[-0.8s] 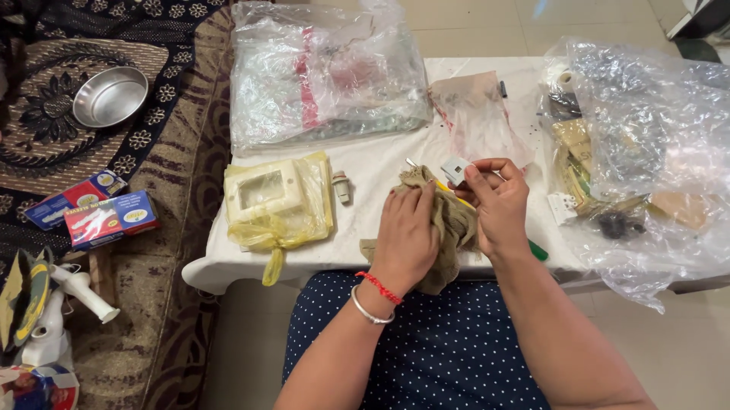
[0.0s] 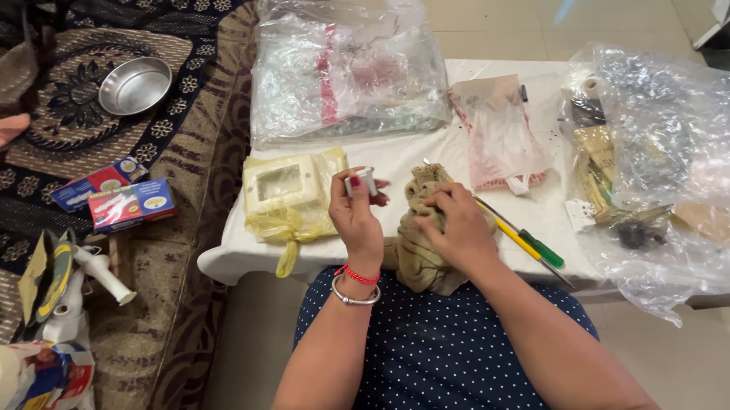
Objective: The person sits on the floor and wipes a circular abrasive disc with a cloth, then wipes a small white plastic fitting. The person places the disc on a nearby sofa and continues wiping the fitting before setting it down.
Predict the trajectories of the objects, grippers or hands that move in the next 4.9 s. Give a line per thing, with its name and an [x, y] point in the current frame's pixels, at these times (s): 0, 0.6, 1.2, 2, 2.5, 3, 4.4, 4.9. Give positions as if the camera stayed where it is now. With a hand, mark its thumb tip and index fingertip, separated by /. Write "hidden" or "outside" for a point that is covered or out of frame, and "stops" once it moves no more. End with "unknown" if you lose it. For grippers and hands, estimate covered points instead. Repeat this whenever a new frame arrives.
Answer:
small white square switch: [363, 182] [243, 241] [125, 328] [113, 305] stops
white threaded plastic fitting: [359, 187] [359, 187] [359, 187] [359, 187] [359, 187] hidden [428, 198] [433, 197]
khaki wiping cloth: [424, 233] [431, 238] [438, 230] [435, 233] [422, 237] [432, 234] [430, 247] [430, 247]
left hand: [354, 175]/[367, 173] [235, 239]/[250, 227] [133, 328]/[124, 332] [135, 322]/[101, 336] [202, 270]/[198, 261] [373, 184]/[356, 172] [437, 213]/[428, 180] [442, 219]/[431, 178]
right hand: [418, 221]/[430, 203] [433, 212]/[443, 203] [439, 203]/[447, 191] [442, 212]/[453, 206] [424, 220]/[453, 217] [449, 198]/[459, 203] [439, 198]/[437, 187] [446, 192]/[446, 191]

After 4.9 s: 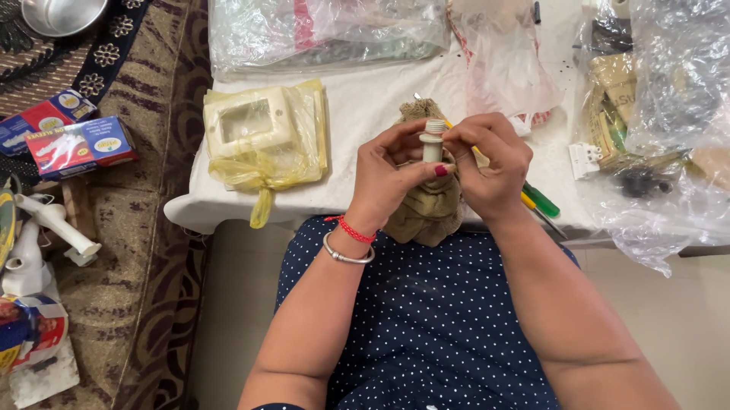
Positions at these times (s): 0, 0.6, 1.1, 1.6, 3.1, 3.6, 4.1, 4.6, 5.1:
white threaded plastic fitting: [433, 141] [437, 139] [437, 140] [440, 142] [408, 123] [388, 115] [422, 125] [328, 128] [66, 289]
khaki wiping cloth: [424, 196] [424, 196] [424, 196] [424, 196] [426, 191] [430, 177] [433, 190] [430, 184] [434, 166]
left hand: [444, 167]/[433, 118] [445, 164]/[436, 119] [444, 164]/[437, 118] [440, 163]/[439, 117] [424, 139]/[401, 89] [397, 120]/[382, 96] [437, 140]/[428, 111] [345, 138]/[315, 106] [85, 276]/[48, 291]
right hand: [450, 135]/[450, 134] [451, 136]/[458, 125] [448, 142]/[440, 128] [455, 147]/[443, 122] [427, 150]/[433, 129] [453, 136]/[447, 117] [441, 136]/[441, 131] [446, 145]/[449, 136] [444, 130]/[439, 122]

